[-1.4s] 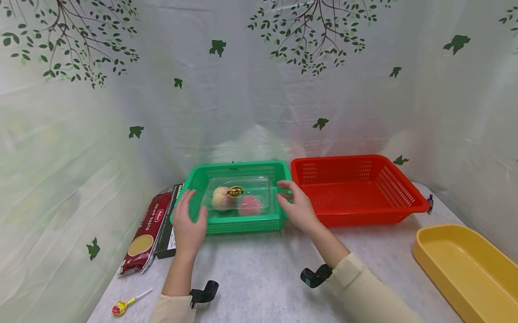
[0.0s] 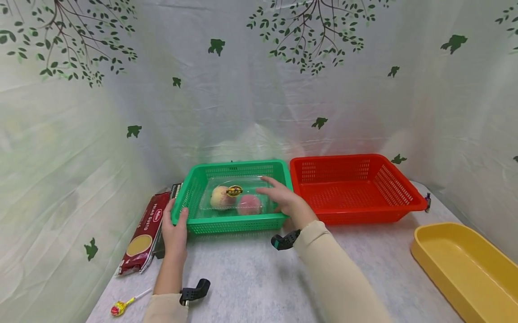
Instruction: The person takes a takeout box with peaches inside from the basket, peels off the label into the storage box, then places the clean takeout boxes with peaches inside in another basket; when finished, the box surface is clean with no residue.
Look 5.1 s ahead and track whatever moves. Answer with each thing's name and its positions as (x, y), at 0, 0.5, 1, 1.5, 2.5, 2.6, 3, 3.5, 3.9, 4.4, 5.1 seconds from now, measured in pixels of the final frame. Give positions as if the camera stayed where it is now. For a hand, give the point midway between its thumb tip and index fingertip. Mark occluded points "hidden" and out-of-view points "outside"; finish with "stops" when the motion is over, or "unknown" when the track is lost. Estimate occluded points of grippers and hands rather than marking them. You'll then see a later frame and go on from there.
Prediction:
clear plastic box with peaches: (236, 196) (235, 196) (233, 195) (235, 193) (236, 191) (235, 190) (238, 188) (249, 193) (262, 204) (280, 221) (302, 247)
black and gold label sticker: (234, 190) (234, 190) (232, 190) (234, 189) (235, 184) (234, 181) (237, 179) (249, 182) (262, 192) (280, 209) (301, 236)
right hand: (251, 183) (249, 187) (248, 185) (252, 182) (257, 179) (256, 177) (262, 175) (279, 181) (293, 189) (312, 203) (334, 226)

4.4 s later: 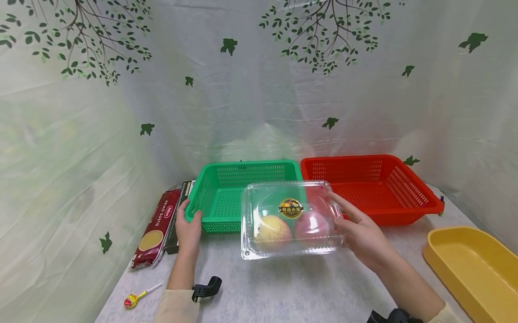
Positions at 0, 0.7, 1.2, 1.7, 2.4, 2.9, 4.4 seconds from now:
clear plastic box with peaches: (291, 221) (311, 247) (316, 264) (314, 260) stops
black and gold label sticker: (291, 208) (311, 236) (314, 251) stops
right hand: (323, 203) (345, 227) (346, 243) (343, 244) (341, 240) (348, 221) (303, 236)

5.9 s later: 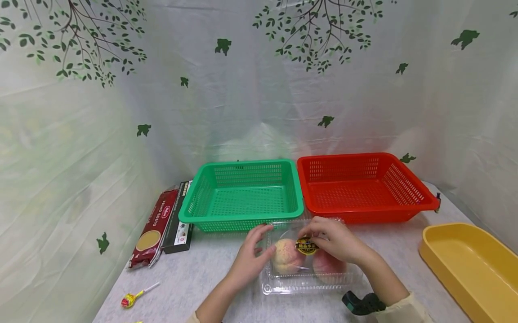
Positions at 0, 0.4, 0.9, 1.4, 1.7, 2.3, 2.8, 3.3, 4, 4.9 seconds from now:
black and gold label sticker: (306, 246) (307, 245) (308, 244) (309, 244) (311, 242) (352, 233) (397, 225) (432, 225) (455, 247) (458, 257)
right hand: (296, 241) (297, 239) (299, 237) (299, 236) (304, 233) (341, 224) (391, 217) (423, 216) (448, 240) (454, 253)

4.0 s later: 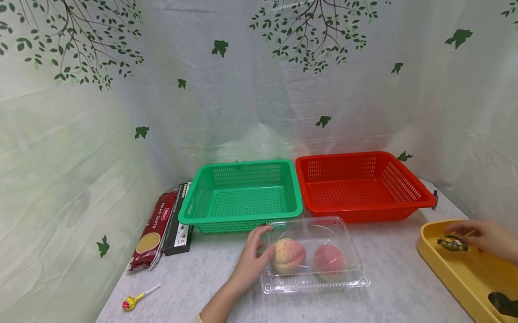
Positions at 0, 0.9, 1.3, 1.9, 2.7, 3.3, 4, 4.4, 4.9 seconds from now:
right hand: (445, 236) (451, 249) (444, 233) (425, 195) (398, 188) stops

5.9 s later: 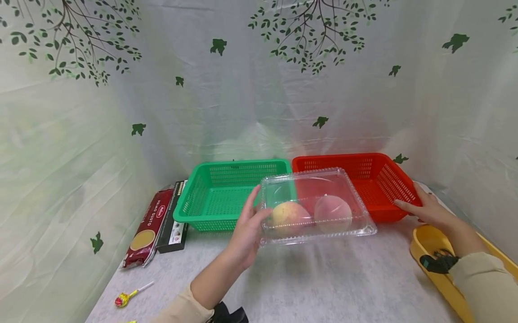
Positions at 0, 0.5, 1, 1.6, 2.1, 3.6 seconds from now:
clear plastic box with peaches: (313, 207) (318, 179) (338, 177) (339, 184) (342, 184) hidden
left hand: (257, 196) (270, 167) (294, 159) (310, 167) (320, 175) unknown

